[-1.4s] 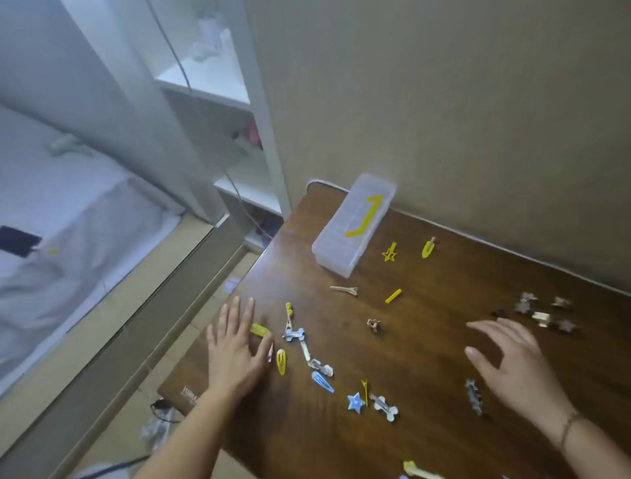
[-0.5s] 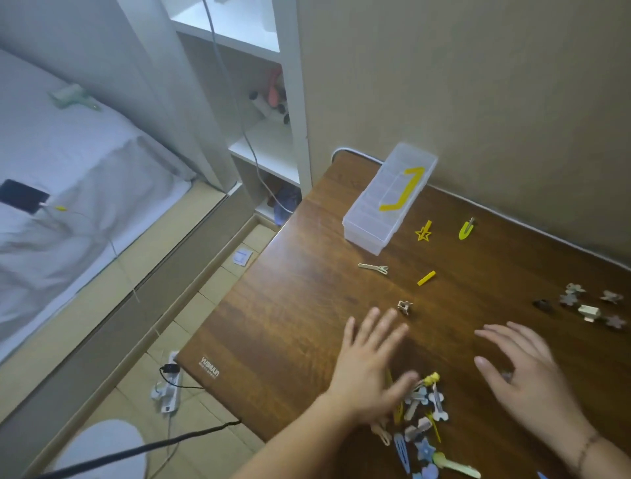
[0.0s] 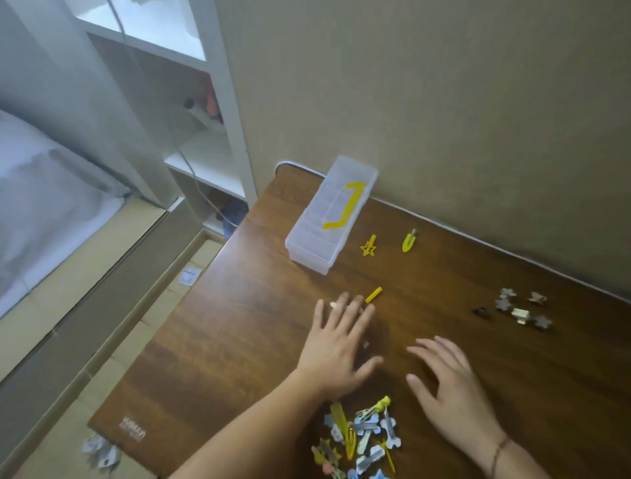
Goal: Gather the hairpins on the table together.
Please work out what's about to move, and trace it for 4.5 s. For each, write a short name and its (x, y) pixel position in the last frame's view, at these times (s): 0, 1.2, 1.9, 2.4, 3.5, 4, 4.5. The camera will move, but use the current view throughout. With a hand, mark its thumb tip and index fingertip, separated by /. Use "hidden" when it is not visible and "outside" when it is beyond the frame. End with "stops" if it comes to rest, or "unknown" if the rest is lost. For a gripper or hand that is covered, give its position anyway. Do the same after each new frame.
yellow star-outline clip: (369, 246) (364, 299) (372, 409) stops
cream slotted clip: (337, 306) (387, 425) stops
left hand: (380, 356)/(370, 306) (437, 324)/(432, 292) (415, 357)/(410, 326) (453, 446)/(458, 396) outside outside (452, 403)/(442, 356)
right hand: (408, 374)/(406, 348) (455, 355)/(449, 325) (479, 338)/(469, 313) (519, 469)/(503, 433) outside outside outside

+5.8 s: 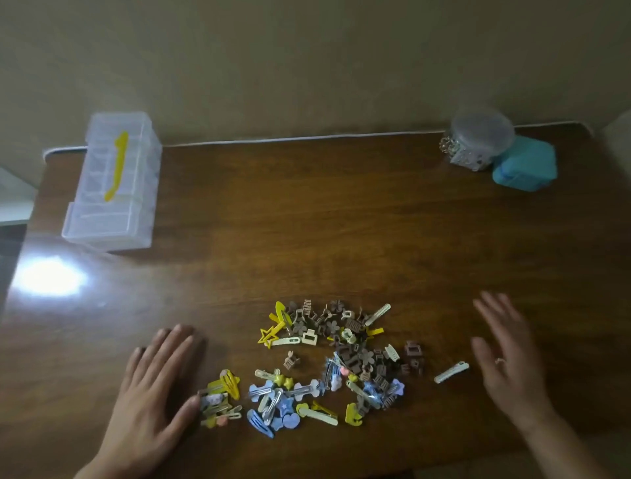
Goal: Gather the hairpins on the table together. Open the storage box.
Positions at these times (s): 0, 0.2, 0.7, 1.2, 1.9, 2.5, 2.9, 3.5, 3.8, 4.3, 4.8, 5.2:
clear storage box with yellow handle: (114, 182) (114, 182) (114, 182) (114, 182) (114, 182) (114, 182) (125, 178) (320, 234) (325, 234) stops
pile of assorted hairpins: (335, 360) (335, 360) (333, 363) (325, 370) (326, 366) (302, 331) stops
left hand: (199, 386)/(193, 331) (263, 390)/(247, 333) (295, 338)/(272, 292) (267, 414)/(243, 351) (303, 331)/(285, 285) (222, 284)/(178, 243) (141, 223)/(82, 197) (280, 289)/(261, 202) (290, 295)/(243, 213) (293, 284)/(237, 212) (294, 283)/(237, 215) (292, 283)/(243, 217)
right hand: (477, 328)/(474, 297) (451, 352)/(456, 313) (382, 317)/(385, 280) (390, 344)/(396, 305) (345, 316)/(341, 282) (297, 322)/(286, 267) (242, 274)/(233, 236) (294, 221)/(303, 216) (295, 267)/(289, 211) (319, 292)/(297, 228) (298, 262)/(280, 219) (290, 239)/(272, 205)

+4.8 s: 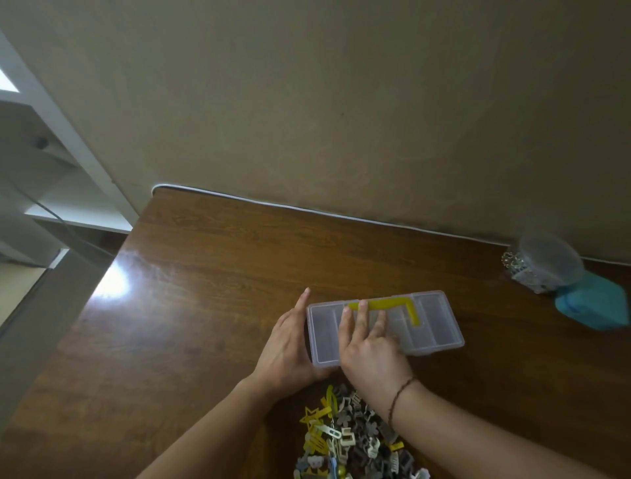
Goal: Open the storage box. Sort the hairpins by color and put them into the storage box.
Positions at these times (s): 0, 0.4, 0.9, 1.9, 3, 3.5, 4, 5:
clear storage box with yellow handle: (384, 329) (384, 326) (378, 325) (385, 342) (381, 357) stops
yellow oval clip: (331, 399) (331, 399) (331, 399) (331, 399) (331, 399) (331, 399) (331, 399) (335, 424)
cream slotted clip: (329, 431) (329, 431) (329, 431) (329, 431) (329, 431) (329, 431) (332, 391) hidden
left hand: (346, 368)/(308, 286) (344, 367)/(310, 288) (333, 367)/(308, 285) (330, 385)/(311, 312) (330, 398)/(311, 323) (330, 391)/(311, 319) (330, 397)/(314, 329) (330, 396)/(314, 325)
right hand: (353, 347)/(347, 301) (356, 326)/(345, 287) (403, 290)/(407, 277) (352, 470)/(342, 449) (316, 391)/(311, 382) (330, 465)/(343, 453) (336, 410)/(333, 404) (336, 448)/(343, 434)

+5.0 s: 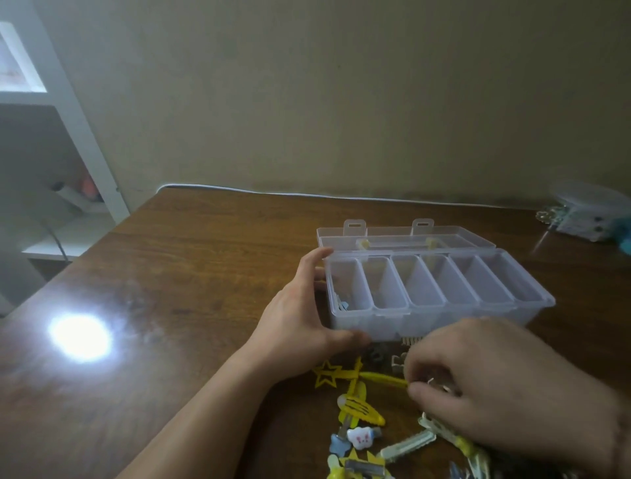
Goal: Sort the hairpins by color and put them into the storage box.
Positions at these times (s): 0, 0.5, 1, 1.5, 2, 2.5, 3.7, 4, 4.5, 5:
yellow star-outline clip: (331, 374) (331, 374) (331, 374) (331, 374) (331, 374) (331, 374) (328, 374) (363, 280) (344, 296) (344, 296)
yellow oval clip: (385, 379) (343, 288) (344, 307) (344, 307) (344, 307) (344, 307) hidden hidden hidden hidden
thin yellow bar clip: (356, 373) (356, 373) (361, 380) (360, 276) hidden hidden hidden hidden hidden hidden
yellow snap clip: (362, 411) (362, 411) (362, 411) (362, 411) (362, 405) hidden (346, 300) (346, 300) hidden hidden
yellow oval clip: (353, 402) (353, 402) (353, 402) (353, 402) (353, 402) (353, 402) (353, 402) (353, 402) (363, 422) (363, 296)
right hand: (394, 379)/(400, 373) (344, 297)/(353, 294) (351, 377)/(336, 348) (361, 296)/(363, 292) (363, 440)/(338, 402) (380, 392)/(347, 385) (350, 389)/(361, 381) (370, 311)/(380, 318) (363, 429)/(347, 406) (372, 320)/(376, 313)

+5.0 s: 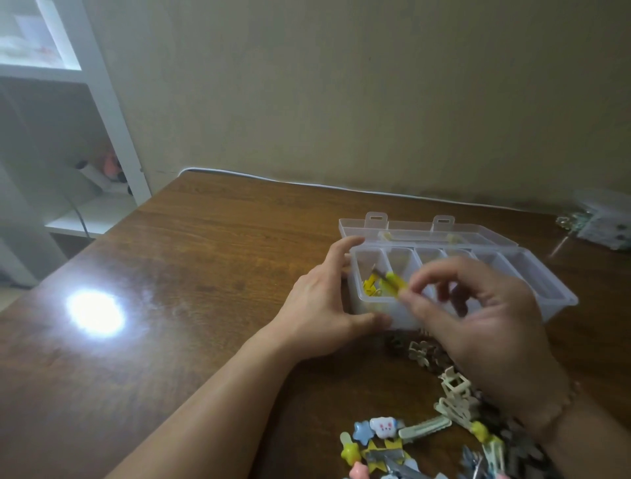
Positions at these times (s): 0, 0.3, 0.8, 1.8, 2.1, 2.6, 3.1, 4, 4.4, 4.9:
yellow oval clip: (390, 281) (373, 290) (373, 290) (373, 290) (373, 290) (373, 290) hidden hidden hidden hidden
solid yellow star clip: (384, 455) (384, 455) (384, 455) (384, 430) (391, 296) (370, 275) (370, 275) hidden hidden hidden
clip with yellow and pink stars: (356, 464) (356, 464) (356, 464) (356, 464) (356, 464) (356, 464) outside (371, 284) stops
white bone-shaped clip: (416, 474) (416, 474) (416, 474) (416, 474) (416, 474) (416, 474) (416, 474) (416, 474) (416, 474) (404, 410)
left hand: (392, 320)/(365, 233) (391, 318)/(361, 229) (386, 317)/(361, 230) (393, 319)/(361, 231) (391, 320)/(360, 231) (391, 321)/(362, 231) (393, 319)/(361, 231) (390, 316)/(363, 231) (390, 318)/(375, 248) (391, 317)/(375, 249)
right hand: (401, 304)/(404, 297) (397, 287)/(390, 283) (375, 329)/(361, 268) (375, 444)/(367, 431) (400, 304)/(398, 304) (416, 290)/(410, 291) outside/(349, 462) (378, 304)/(377, 286) (391, 393)/(377, 376) (380, 439)/(379, 420)

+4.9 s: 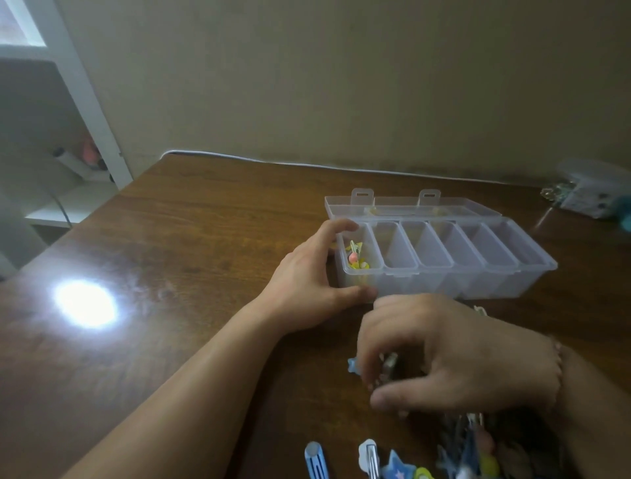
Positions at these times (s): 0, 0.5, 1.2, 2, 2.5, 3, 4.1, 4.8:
white bone-shaped clip: (386, 373) (271, 372) (328, 361) (368, 259) (368, 259) hidden hidden hidden
long pale green clip: (408, 381) (408, 381) (408, 381) (408, 381) (409, 364) (360, 257) hidden hidden
white scalloped clip: (370, 459) (370, 459) (370, 459) (370, 459) (370, 459) (370, 459) (359, 250) (357, 258)
left hand: (376, 290)/(360, 223) (369, 290)/(359, 223) (373, 289)/(335, 200) (376, 290)/(341, 201) stops
right hand: (363, 401)/(363, 384) (347, 415)/(302, 361) (334, 375)/(305, 356) (410, 241)/(405, 242) (379, 350)/(378, 329) (365, 235)/(360, 228) (351, 251)/(356, 252) (356, 267)/(347, 242)

